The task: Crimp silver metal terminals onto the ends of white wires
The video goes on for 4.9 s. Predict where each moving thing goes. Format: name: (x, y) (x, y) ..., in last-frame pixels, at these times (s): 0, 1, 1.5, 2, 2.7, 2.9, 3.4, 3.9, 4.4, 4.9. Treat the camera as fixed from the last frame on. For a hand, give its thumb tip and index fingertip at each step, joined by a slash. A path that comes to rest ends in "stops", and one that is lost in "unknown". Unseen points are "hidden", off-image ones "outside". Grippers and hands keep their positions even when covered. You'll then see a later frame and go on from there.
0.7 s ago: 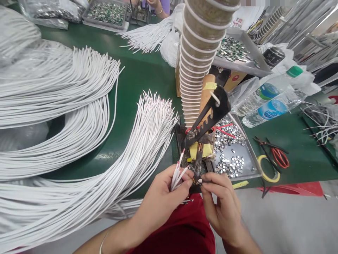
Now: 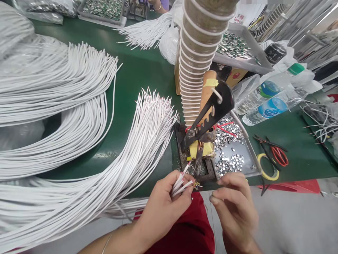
small bunch of white wires: (179, 184) (191, 201) (179, 194) (179, 191) (175, 182) (174, 181) (175, 188) (187, 200) stops
left hand: (193, 188)/(189, 192) (197, 199)/(205, 213) (193, 193)/(193, 201) (193, 188)/(189, 196) (193, 181)/(188, 186) (192, 181)/(188, 185) (191, 186)/(188, 192) (191, 200)/(197, 206) (191, 197)/(197, 205) (191, 197)/(197, 202)
right hand: (213, 192)/(213, 194) (212, 197)/(206, 195) (221, 164)/(219, 166) (204, 189)/(200, 189) (205, 187)/(202, 187) (204, 186)/(201, 187) (208, 192)/(206, 194) (195, 196)/(194, 197) (202, 194)/(197, 196) (223, 151)/(223, 153)

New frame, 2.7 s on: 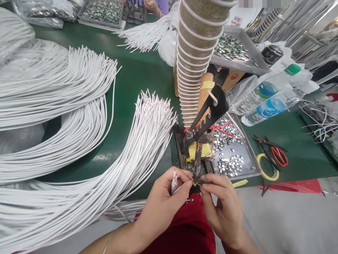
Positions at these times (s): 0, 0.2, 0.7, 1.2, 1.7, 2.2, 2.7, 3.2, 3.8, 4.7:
small bunch of white wires: (175, 183) (174, 182) (175, 189) (186, 201) (184, 199) (185, 201) (180, 191) (175, 183) (174, 181) (175, 179)
left hand: (192, 182)/(187, 187) (192, 182)/(187, 187) (191, 187)/(188, 193) (191, 201)/(197, 207) (191, 198)/(197, 206) (191, 199)/(197, 203) (192, 187)/(189, 197) (194, 185)/(187, 191) stops
right hand: (205, 188)/(202, 188) (203, 187)/(200, 188) (207, 193)/(206, 195) (195, 197)/(193, 198) (201, 195)/(196, 197) (223, 151)/(222, 153) (208, 183)/(204, 183) (207, 189)/(201, 186) (202, 188)/(199, 188) (205, 189)/(202, 189)

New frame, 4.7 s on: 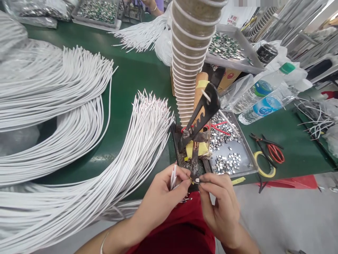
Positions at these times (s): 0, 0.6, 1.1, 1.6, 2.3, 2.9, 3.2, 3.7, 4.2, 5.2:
small bunch of white wires: (173, 179) (179, 192) (185, 197) (186, 197) (175, 191) (172, 189) (171, 182) (170, 181) (174, 189) (187, 194)
silver metal terminal: hidden hidden hidden hidden (212, 172) (196, 188) (197, 181) (197, 180) (198, 186) hidden
left hand: (192, 182)/(185, 188) (195, 194)/(190, 198) (190, 197)/(195, 209) (191, 198)/(194, 211) (189, 188)/(186, 199) (194, 189)/(186, 194) (192, 184)/(185, 188) (192, 184)/(185, 188) (190, 189)/(188, 195) (194, 193)/(202, 207)
right hand: (203, 188)/(199, 187) (200, 194)/(196, 191) (199, 193)/(198, 197) (216, 175)/(210, 174) (215, 175)/(212, 172) (203, 191)/(197, 190) (205, 187)/(201, 188) (201, 188)/(198, 187) (204, 191)/(203, 189) (217, 176)/(211, 175)

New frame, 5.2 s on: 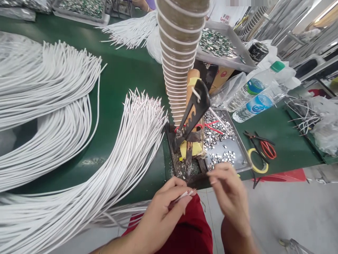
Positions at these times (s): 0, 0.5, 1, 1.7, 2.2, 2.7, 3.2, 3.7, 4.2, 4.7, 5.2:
small bunch of white wires: (182, 196) (173, 197) (171, 193) (167, 185) (166, 189) (168, 190) (170, 192) (184, 197) (181, 195) (174, 195) (171, 194)
silver metal terminal: hidden hidden hidden hidden hidden hidden hidden hidden hidden (218, 156) (191, 187)
left hand: (189, 194)/(197, 209) (186, 191)/(186, 198) (186, 189)/(183, 195) (187, 183)/(180, 188) (185, 185)/(179, 189) (182, 188)/(180, 193) (183, 189)/(181, 196) (187, 195)/(196, 208) (188, 192)/(194, 203) (185, 191)/(185, 198) (185, 190)/(184, 197)
right hand: (212, 175)/(206, 175) (216, 156)/(213, 158) (196, 189)/(192, 188) (200, 187)/(196, 189) (195, 188)/(191, 188) (197, 189)/(193, 188) (203, 187)/(200, 181) (198, 193)/(194, 197) (215, 162)/(213, 158) (220, 159)/(215, 156) (195, 190)/(191, 190)

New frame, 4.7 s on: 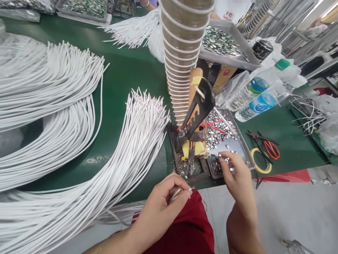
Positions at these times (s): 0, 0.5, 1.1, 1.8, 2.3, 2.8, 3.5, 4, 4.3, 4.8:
small bunch of white wires: (176, 194) (173, 194) (170, 187) (170, 190) (181, 201) (187, 209) (178, 198) (172, 195) (172, 192) (169, 187)
silver metal terminal: (220, 155) (193, 186) (195, 181) (194, 184) hidden hidden hidden hidden hidden hidden
silver metal terminal: hidden hidden hidden hidden hidden hidden hidden (193, 186) (198, 182) (194, 179)
left hand: (187, 191)/(187, 197) (187, 189)/(186, 196) (187, 183)/(182, 187) (184, 187)/(183, 193) (189, 199)/(192, 207) (195, 207)/(204, 225) (187, 194)/(191, 202) (190, 191)/(184, 196) (192, 189)/(183, 193) (189, 182)/(181, 187)
right hand: (222, 159)/(217, 156) (197, 189)/(194, 190) (199, 188)/(197, 188) (202, 189)/(200, 191) (192, 197)/(188, 199) (194, 209)/(191, 213) (216, 153)/(212, 154) (199, 188)/(194, 189) (203, 188)/(197, 187) (201, 186)/(196, 187)

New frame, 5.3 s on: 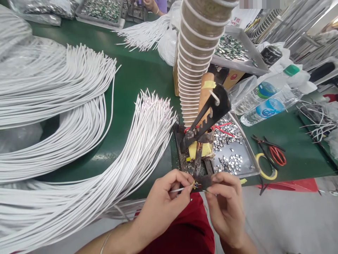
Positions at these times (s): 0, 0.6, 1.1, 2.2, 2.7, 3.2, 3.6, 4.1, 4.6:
small bunch of white wires: hidden hidden (168, 147) (186, 205) (181, 198) (182, 187) (179, 187) (178, 175) (177, 179)
left hand: (193, 188)/(188, 193) (166, 173)/(173, 166) (159, 167)/(165, 150) (193, 204)/(194, 217) (191, 197)/(190, 208) (191, 188)/(189, 199) (194, 190)/(190, 197) (193, 180)/(186, 188) (192, 185)/(187, 192)
right hand: (209, 190)/(207, 192) (220, 187)/(222, 183) (221, 188)/(219, 185) (201, 208)/(197, 208) (222, 160)/(219, 159) (207, 186)/(203, 187) (205, 189)/(199, 187) (206, 186)/(202, 188) (200, 188)/(198, 187)

